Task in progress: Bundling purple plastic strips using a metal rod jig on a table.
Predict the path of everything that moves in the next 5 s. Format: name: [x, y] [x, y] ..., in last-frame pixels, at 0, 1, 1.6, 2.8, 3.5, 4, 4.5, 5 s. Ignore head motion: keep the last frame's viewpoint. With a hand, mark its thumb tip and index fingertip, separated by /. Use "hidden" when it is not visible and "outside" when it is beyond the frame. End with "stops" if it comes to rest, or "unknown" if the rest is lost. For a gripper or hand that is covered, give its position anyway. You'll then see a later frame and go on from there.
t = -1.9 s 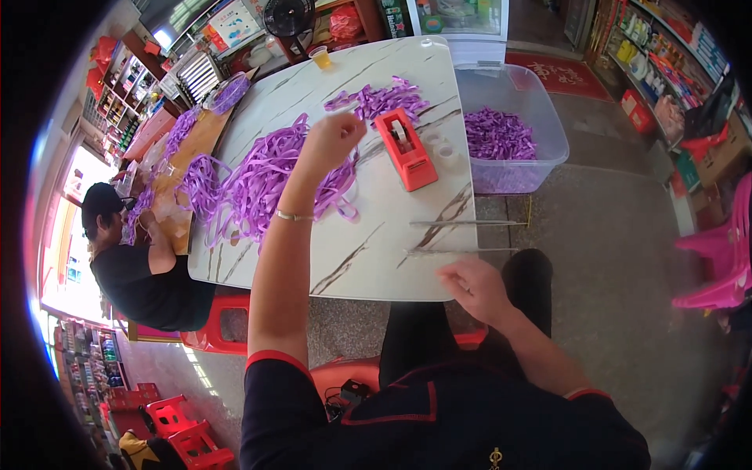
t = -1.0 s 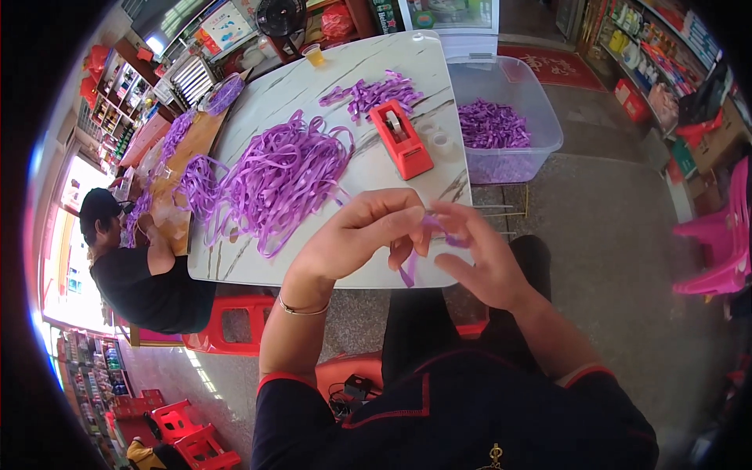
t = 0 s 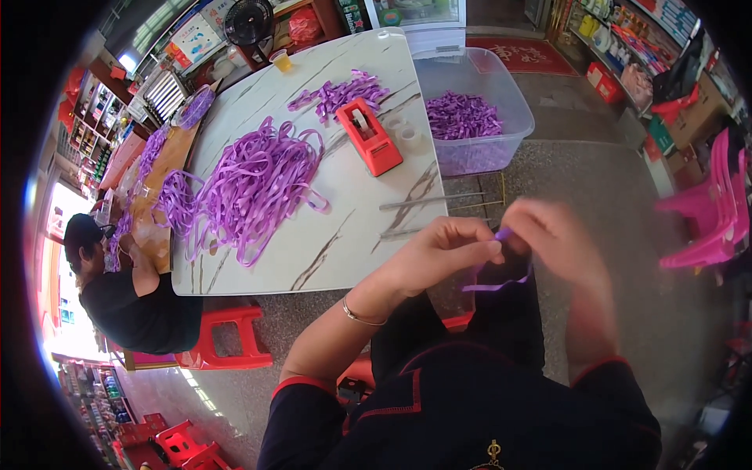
purple plastic strip: [505, 256] [463, 233] [496, 246] [472, 270] [495, 240] [464, 205] [465, 220] [471, 274]
left hand: [493, 249]/[498, 263] [373, 190]/[380, 210] [421, 256]/[411, 267] [465, 273]/[456, 291] [450, 201]/[452, 190] [455, 191]/[457, 186] [465, 197]/[457, 194] [464, 192]/[455, 188]
right hand: [512, 221]/[509, 236] [530, 291]/[533, 289] [558, 251]/[563, 233] [487, 282]/[486, 284] [508, 211]/[502, 221] [470, 217]/[461, 221] [471, 240]/[464, 242] [480, 364]/[479, 359]

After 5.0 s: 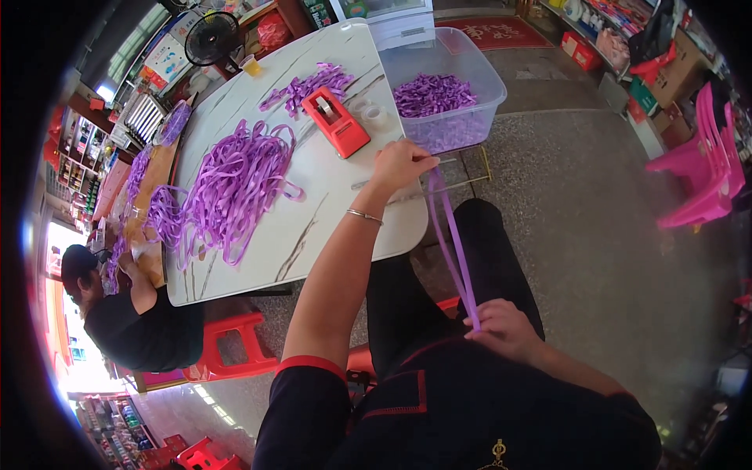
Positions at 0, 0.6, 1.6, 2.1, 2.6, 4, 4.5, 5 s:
purple plastic strip: [452, 244] [457, 249] [428, 114] [442, 182] [450, 221] [441, 187] [440, 182] [437, 179]
left hand: [435, 163]/[427, 161] [432, 162]/[425, 161] [429, 171]/[424, 170] [431, 161]/[424, 162] [434, 172]/[427, 171] [434, 170]/[426, 169] [430, 211]/[442, 213] [430, 213]/[441, 196]
right hand: [474, 337]/[473, 332] [477, 347]/[473, 340] [415, 42]/[399, 51] [424, 142]/[423, 154] [467, 280]/[461, 277] [448, 202]/[448, 205] [446, 200]/[446, 206] [454, 193]/[454, 206]

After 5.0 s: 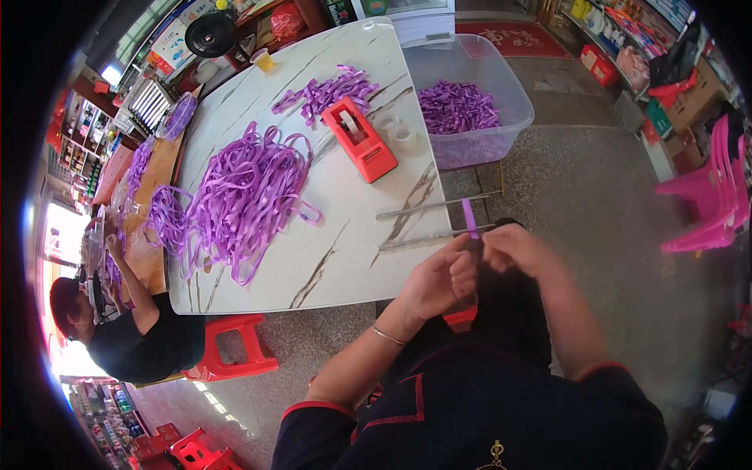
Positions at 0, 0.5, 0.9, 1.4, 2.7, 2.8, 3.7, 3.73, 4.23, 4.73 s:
piece of clear tape: hidden hidden [367, 148] [394, 162] [471, 215] [480, 210] hidden hidden hidden hidden
right hand: [484, 232]/[482, 243] [366, 136]/[372, 141] [372, 151]/[377, 157] [400, 163]/[409, 162] [476, 208]/[496, 208] [485, 195]/[493, 207] [465, 212]/[463, 217] [466, 213]/[464, 216] [481, 211]/[478, 220] [459, 225]/[453, 228]

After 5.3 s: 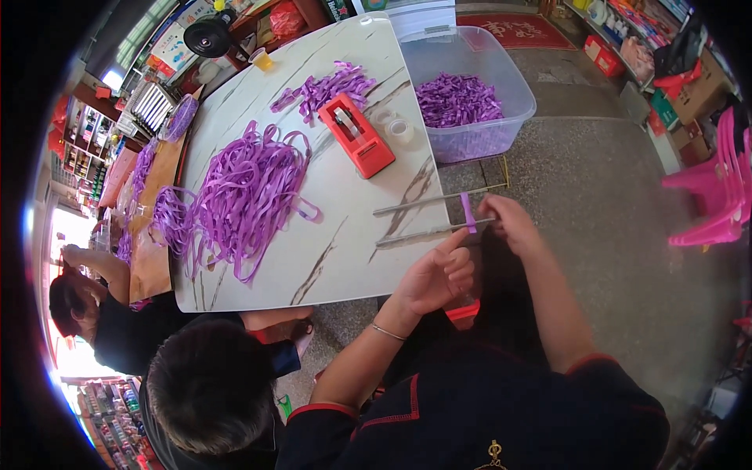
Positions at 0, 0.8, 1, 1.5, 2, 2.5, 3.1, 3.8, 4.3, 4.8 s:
purple plastic strip: [468, 213] [467, 212] [467, 213] [467, 213] [517, 220] [493, 236] [478, 247] [287, 105] hidden hidden
purple plastic strip: [307, 209] [307, 209] [307, 209] [307, 209] [307, 209] [307, 209] [307, 209] [307, 209] [314, 219] [338, 295]
left hand: [450, 257]/[474, 228] [449, 258]/[473, 229] [450, 258]/[472, 228] [450, 250]/[471, 229] [480, 252]/[481, 222] [473, 244]/[478, 226] [454, 255]/[458, 237] [287, 111]/[280, 105] [326, 216]/[317, 219] [427, 284]/[421, 281]
right hand: [483, 200]/[481, 214] [471, 207]/[473, 212] [466, 211]/[463, 212] [470, 196]/[450, 202] [511, 207]/[493, 202] [504, 256]/[496, 214] [480, 259]/[480, 233] [413, 282]/[405, 272] [413, 281]/[408, 274] [417, 301]/[407, 241]

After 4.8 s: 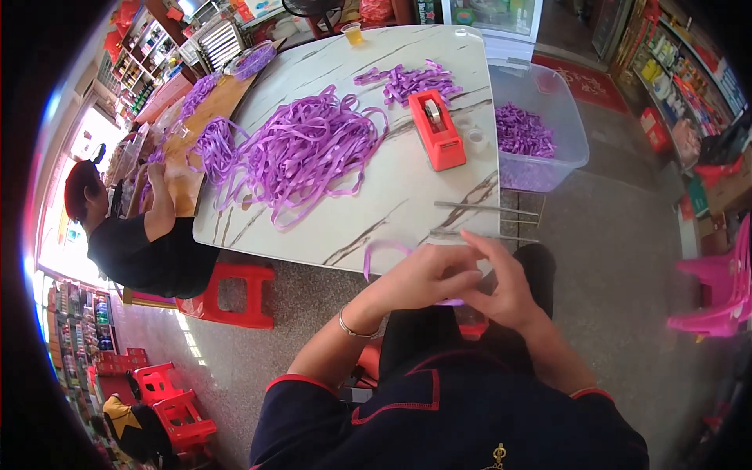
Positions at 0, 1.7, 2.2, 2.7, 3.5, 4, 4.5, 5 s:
purple plastic strip: [394, 261] [552, 297] [538, 240] [514, 257] [554, 274] [531, 294] [525, 285] [533, 234]
left hand: [475, 275]/[468, 273] [527, 271]/[531, 285] [522, 236]/[537, 244] [478, 196]/[494, 203] [475, 271]/[470, 285] [512, 293]/[505, 301] [510, 288]/[507, 293] [502, 198]/[503, 193]
right hand: [460, 289]/[471, 231] [573, 249]/[566, 255] [522, 267]/[511, 262] [529, 327]/[525, 327] [611, 278]/[617, 257] [550, 282]/[544, 273] [530, 296]/[522, 308] [539, 224]/[528, 229]

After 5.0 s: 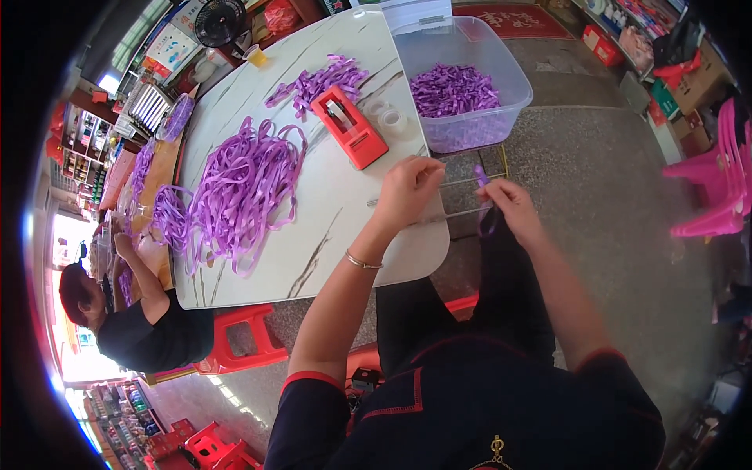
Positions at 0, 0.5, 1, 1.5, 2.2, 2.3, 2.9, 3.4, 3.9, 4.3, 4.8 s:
purple plastic strip: [485, 200] [466, 200] [465, 223] [479, 274] [483, 274] [484, 278] [463, 128] [454, 173] [467, 232] [464, 204] [462, 200]
left hand: [439, 173]/[439, 168] [455, 178]/[450, 176] [459, 182]/[449, 179] [457, 177]/[446, 173] [457, 174]/[448, 171] [456, 174]/[448, 171] [453, 185]/[445, 182] [446, 175]/[440, 179] [458, 186]/[451, 183] [454, 183]/[448, 181] [451, 175]/[444, 177]
right hand: [490, 186]/[481, 195] [465, 200]/[458, 206] [476, 256]/[469, 260] [496, 364]/[494, 359] [499, 371]/[495, 368] [503, 379]/[497, 372] [463, 52]/[436, 60] [439, 116]/[433, 126] [476, 278]/[468, 280] [490, 205]/[474, 211] [461, 166]/[451, 176]

